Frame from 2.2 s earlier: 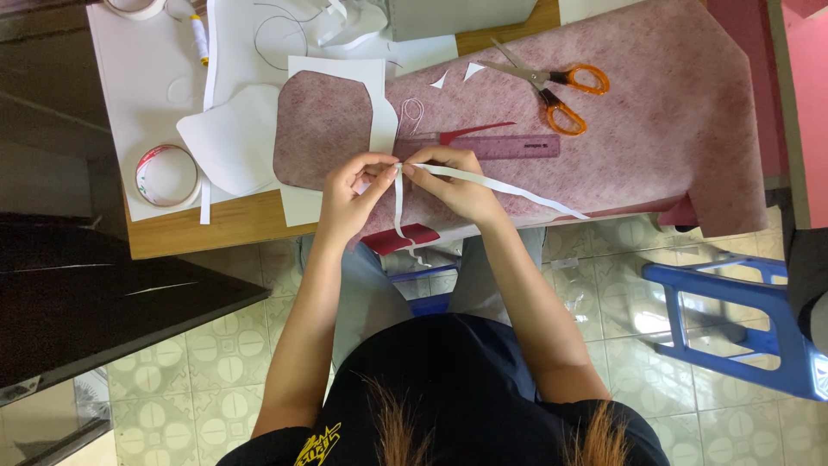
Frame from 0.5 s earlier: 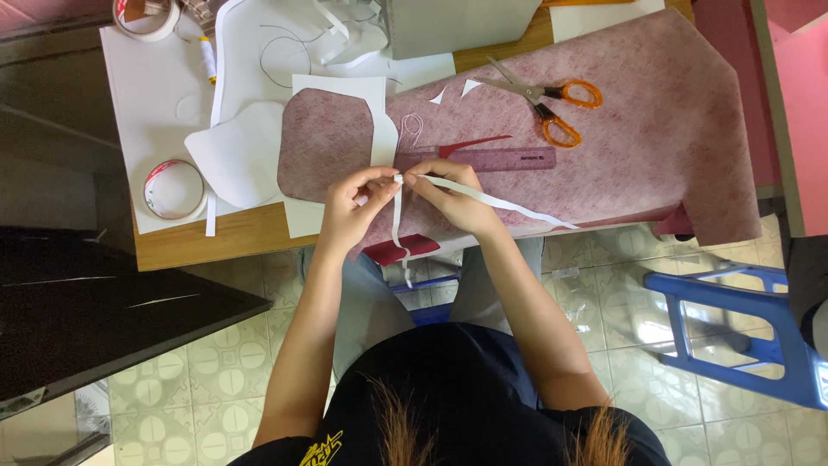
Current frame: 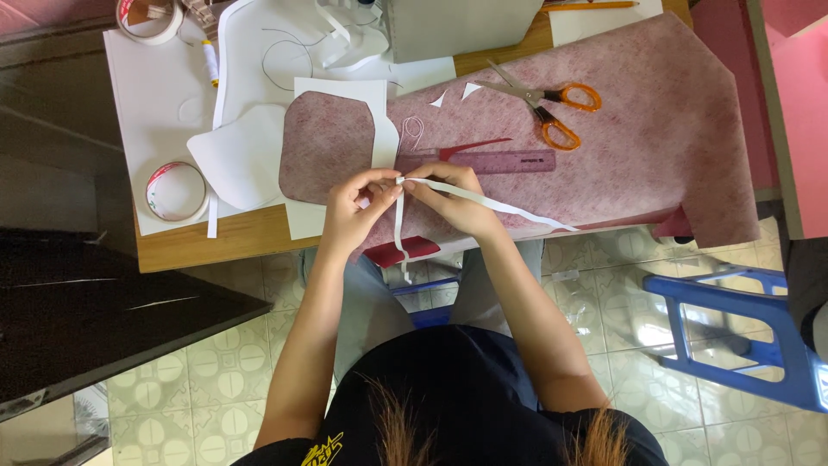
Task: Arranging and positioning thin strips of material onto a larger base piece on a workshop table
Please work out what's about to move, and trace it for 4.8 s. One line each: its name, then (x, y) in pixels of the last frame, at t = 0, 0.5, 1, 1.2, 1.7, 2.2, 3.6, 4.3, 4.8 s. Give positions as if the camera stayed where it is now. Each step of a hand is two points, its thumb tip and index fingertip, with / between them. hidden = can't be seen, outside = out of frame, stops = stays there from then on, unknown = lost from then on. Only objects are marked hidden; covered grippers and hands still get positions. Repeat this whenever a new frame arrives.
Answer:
thin white strip: (424, 181) (425, 182) (425, 183) (427, 183) (428, 182) (427, 184) (410, 189) (414, 178) (409, 176)

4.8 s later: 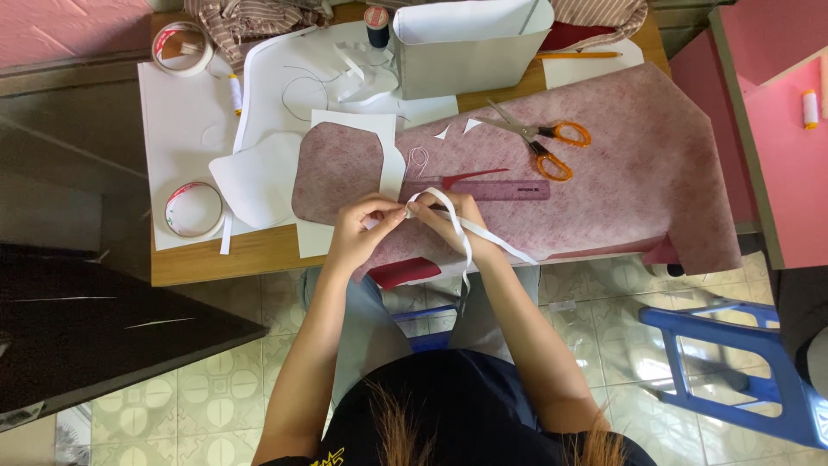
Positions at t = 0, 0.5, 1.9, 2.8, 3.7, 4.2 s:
left hand: (410, 215)/(409, 210) (404, 215)/(403, 208) (395, 203)/(396, 195) (402, 210)/(402, 202) (409, 219)/(408, 198) (405, 207)/(408, 195)
right hand: (410, 207)/(412, 215) (421, 192)/(415, 209) (414, 207)/(408, 190) (404, 216)/(407, 208) (408, 207)/(409, 204) (409, 205)/(411, 203)

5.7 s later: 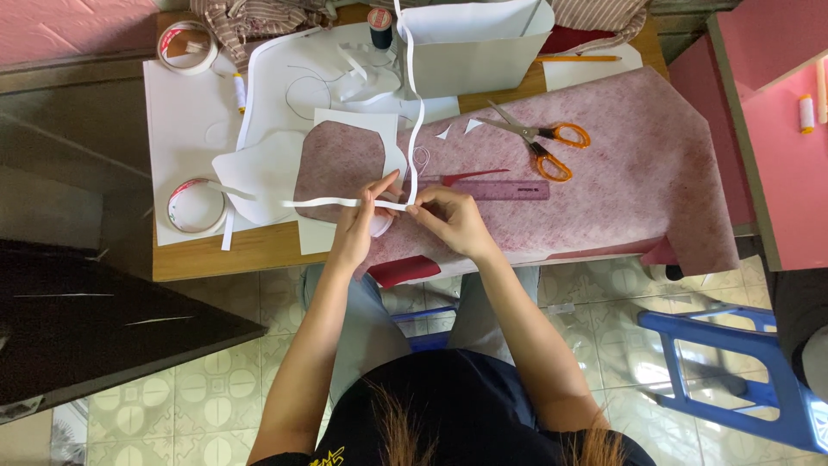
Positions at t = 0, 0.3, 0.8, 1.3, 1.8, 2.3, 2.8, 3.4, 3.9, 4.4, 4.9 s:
left hand: (365, 191)/(397, 173) (352, 190)/(391, 172) (332, 186)/(365, 156) (321, 186)/(351, 153) (315, 188)/(340, 151) (306, 189)/(327, 151) (299, 192)/(315, 153) (286, 204)/(305, 159) (255, 226)/(281, 172) (290, 252)/(285, 195) (270, 299)/(314, 261)

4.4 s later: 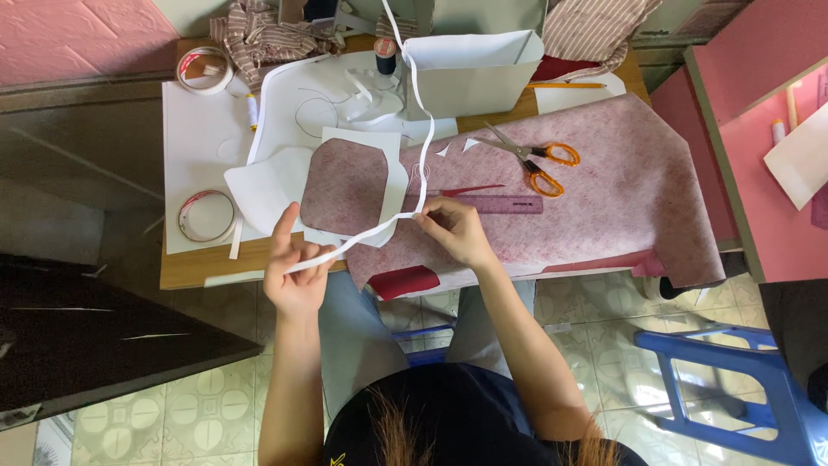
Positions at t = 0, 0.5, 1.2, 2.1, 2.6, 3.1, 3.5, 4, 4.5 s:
thin white strip: (417, 211) (416, 212) (410, 215) (413, 215) (408, 219) (410, 219) (408, 232) stops
left hand: (297, 257)/(294, 203) (280, 298)/(323, 261) (233, 371)/(299, 341) (190, 405)/(249, 404) unknown
right hand: (416, 220)/(418, 218) (416, 218)/(420, 218) (417, 218)/(417, 219) (415, 221)/(417, 222) (412, 224)/(415, 222) (414, 225)/(416, 223) (413, 237)/(416, 234) stops

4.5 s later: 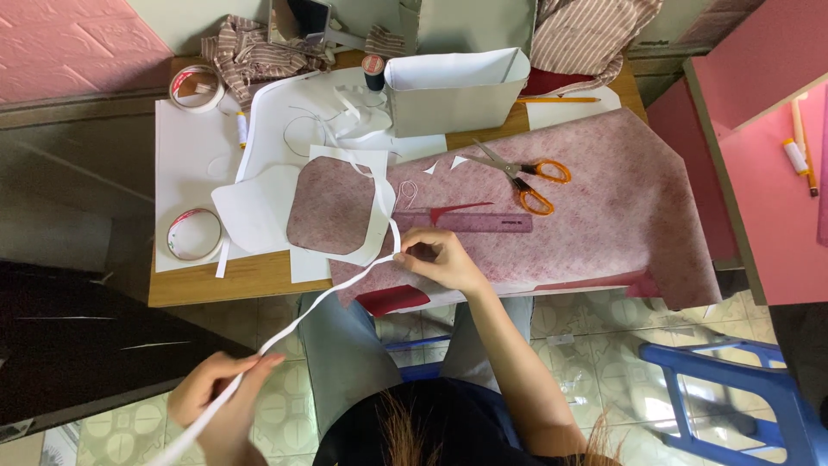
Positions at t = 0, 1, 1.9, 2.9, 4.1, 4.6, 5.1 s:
thin white strip: (389, 258) (390, 258) (390, 256) (388, 255) (394, 252) (399, 240) (390, 261)
left hand: (281, 355)/(257, 366) (234, 387)/(223, 394) (208, 420)/(203, 420) outside/(130, 452) (324, 292)/(317, 257) (334, 311)/(340, 306) (389, 266)/(389, 263)
right hand: (396, 258)/(400, 259) (395, 258)/(400, 259) (394, 258)/(399, 260) (396, 260)/(399, 256) (402, 255)/(404, 252) (405, 243)/(406, 242) (387, 269)/(388, 265)

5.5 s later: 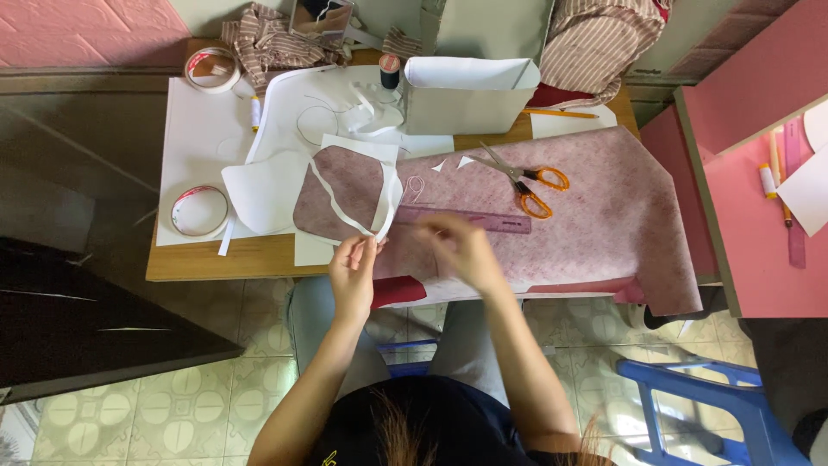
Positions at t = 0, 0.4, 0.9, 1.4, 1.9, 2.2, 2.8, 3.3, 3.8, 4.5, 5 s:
thin white strip: (378, 238) (360, 214) (361, 215) (363, 217) (363, 217) (361, 218) (406, 257) (445, 271) (407, 282) (389, 291) (375, 286)
translucent purple ruler: (466, 220) (451, 219) (469, 196) (500, 207) (574, 238) (657, 255) (372, 242) (372, 235) (458, 190) (621, 137) (754, 171)
left hand: (375, 239)/(375, 236) (355, 217)/(355, 212) (358, 216)/(358, 210) (360, 218)/(359, 212) (356, 220)/(359, 213) (355, 221)/(358, 216) (397, 257)/(399, 254) (400, 270)/(399, 276) (395, 279)/(395, 277) (377, 287)/(378, 282) (356, 287)/(358, 281)
right hand: (424, 233)/(420, 220) (486, 231)/(485, 213) (527, 208)/(532, 203) (559, 246)/(555, 236) (629, 271)/(631, 249) (677, 291)/(691, 288) (421, 296)/(416, 265) (418, 300)/(426, 264) (478, 269)/(496, 236) (582, 240)/(603, 222) (687, 245)/(721, 229)

